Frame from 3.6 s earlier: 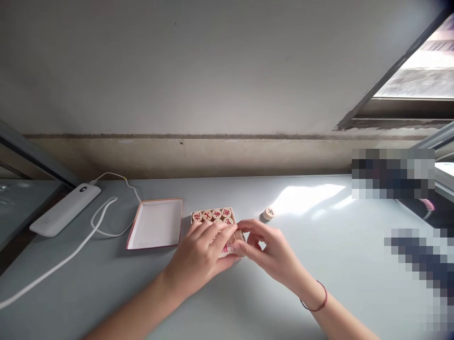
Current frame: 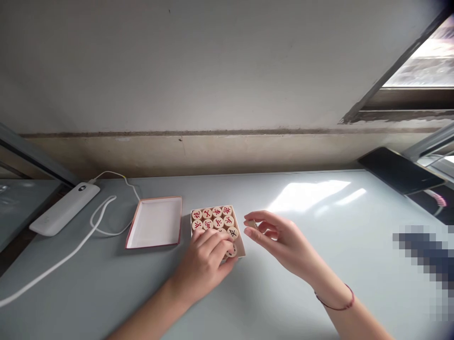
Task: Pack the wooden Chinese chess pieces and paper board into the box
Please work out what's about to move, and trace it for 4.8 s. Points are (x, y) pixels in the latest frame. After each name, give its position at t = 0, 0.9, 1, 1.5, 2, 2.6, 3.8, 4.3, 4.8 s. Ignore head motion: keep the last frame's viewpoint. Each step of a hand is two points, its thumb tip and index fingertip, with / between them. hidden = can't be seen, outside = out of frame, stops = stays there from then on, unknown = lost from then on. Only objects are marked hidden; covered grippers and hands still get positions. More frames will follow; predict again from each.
Chinese chess box lid: (155, 222) (155, 222) (155, 222) (155, 222) (155, 217) (224, 213) (213, 223) (213, 220) (211, 216)
box tray of chess pieces: (216, 231) (216, 231) (216, 231) (216, 231) (216, 231) (216, 231) hidden (215, 244) hidden
wooden piece, black character: (250, 224) (237, 248) (236, 249) (236, 250) (236, 250) (236, 250) hidden hidden hidden
left hand: (232, 251)/(231, 255) (232, 260)/(228, 245) (231, 260)/(227, 246) (233, 259)/(236, 245) (182, 224)/(173, 234) (187, 221)/(197, 216) (193, 237)/(193, 215) (190, 233)/(190, 212) (183, 222)/(186, 213)
right hand: (248, 228)/(245, 224) (244, 253)/(238, 250) (241, 254)/(240, 255) (248, 233)/(250, 240) (245, 230)/(251, 240) (246, 226)/(239, 208) (236, 237)/(229, 218) (236, 242)/(229, 214) (236, 233)/(233, 219)

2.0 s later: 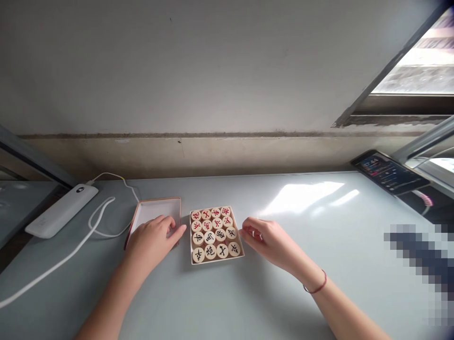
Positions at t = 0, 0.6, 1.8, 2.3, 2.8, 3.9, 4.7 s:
Chinese chess box lid: (154, 218) (223, 213) (211, 223) (212, 221) stops
box tray of chess pieces: (216, 234) (216, 234) hidden (214, 245) hidden hidden hidden
left hand: (181, 225)/(172, 235) (187, 221)/(196, 217) (192, 238)/(191, 216) (189, 234)/(189, 214) (182, 223)/(185, 215) (179, 218)/(175, 228) (178, 211)/(177, 219)
right hand: (243, 230)/(249, 240) (244, 226)/(237, 209) (234, 238)/(227, 219) (235, 242)/(227, 215) (235, 233)/(231, 219) (245, 214)/(252, 224) (243, 210)/(257, 225)

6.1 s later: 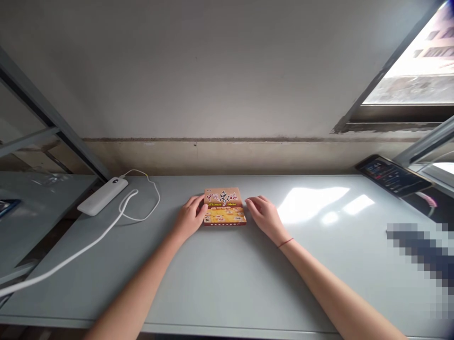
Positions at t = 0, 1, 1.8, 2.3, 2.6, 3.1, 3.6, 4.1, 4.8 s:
Chinese chess box lid: (224, 206) (204, 196) (183, 213) (179, 214) stops
box tray of chess pieces: hidden (233, 212) (228, 214) (225, 216) stops
wooden piece, red character: hidden (212, 199) (212, 199) (212, 199) (212, 200) (212, 200) (244, 206) (255, 201) (252, 202)
left hand: (204, 205)/(206, 198) (207, 207)/(204, 190) (205, 211)/(207, 215) (202, 210)/(204, 208) (204, 200)/(206, 197) (211, 201)/(210, 202) (227, 207)/(226, 204) (212, 202)/(208, 204) (210, 201)/(212, 202)
right hand: (249, 201)/(246, 207) (257, 201)/(253, 201) (248, 212)/(244, 217) (245, 214)/(242, 220) (245, 214)/(249, 226) (243, 214)/(247, 225) (246, 211)/(242, 204) (254, 200)/(255, 202) (255, 200)/(253, 198)

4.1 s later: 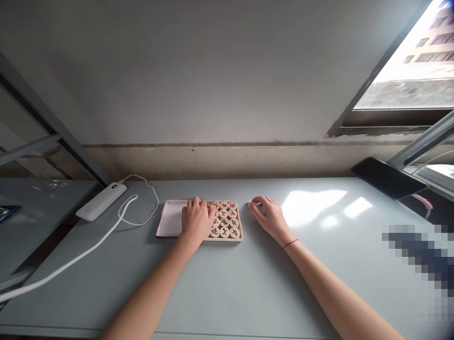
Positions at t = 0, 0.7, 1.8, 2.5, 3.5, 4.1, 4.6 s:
wooden piece, red character: (252, 205) (249, 206) (252, 205) (241, 193) stops
wooden piece, red character: hidden (209, 205) (252, 202) (241, 189) stops
left hand: (209, 207)/(206, 209) (207, 205)/(210, 206) (200, 205)/(203, 199) (201, 204)/(204, 202) (201, 204)/(204, 201) (216, 204)/(212, 209) (222, 206)/(219, 206)
right hand: (251, 204)/(252, 206) (251, 204)/(250, 202) (251, 206)/(251, 204) (240, 193)/(242, 192) (240, 193)/(241, 190) (231, 202)/(232, 203) (228, 211)/(225, 207)

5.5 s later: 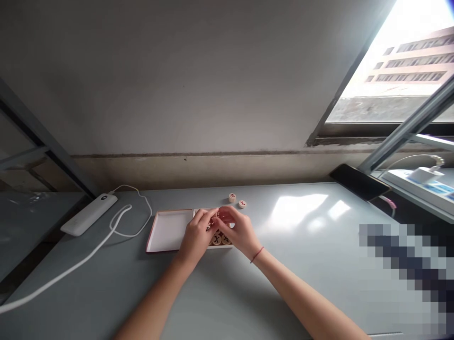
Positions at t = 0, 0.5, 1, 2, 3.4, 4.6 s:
wooden piece, red character: (215, 217) (243, 203) (240, 196) stops
wooden piece, red character: hidden hidden hidden (219, 213) (246, 200) (246, 200)
wooden piece, red character: hidden hidden hidden hidden (223, 210) (246, 195)
right hand: (217, 219)/(216, 215) (245, 206)/(243, 205) (242, 201)/(240, 196) (227, 209)/(224, 208) (224, 212)/(224, 207) (234, 207)/(229, 206)

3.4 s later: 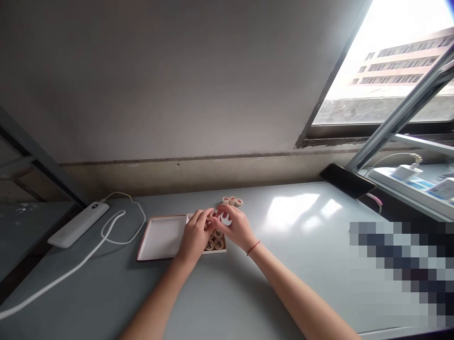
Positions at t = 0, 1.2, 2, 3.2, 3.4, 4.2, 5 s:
wooden piece, red character: (215, 214) (239, 198) stops
wooden piece, red character: hidden hidden (210, 210) (245, 202) stops
wooden piece, red character: hidden hidden hidden (210, 218) (218, 208) (246, 199) (246, 198)
left hand: (212, 219)/(214, 211) (210, 217)/(211, 224) (210, 213)/(209, 214) (209, 221)/(215, 212) (212, 221)/(215, 210) (205, 217)/(211, 212) (191, 222)/(193, 232)
right hand: (216, 216)/(216, 211) (227, 211)/(222, 210) (217, 219)/(213, 210) (209, 221)/(210, 218) (223, 210)/(221, 205) (247, 204)/(246, 200) (216, 217)/(214, 219)

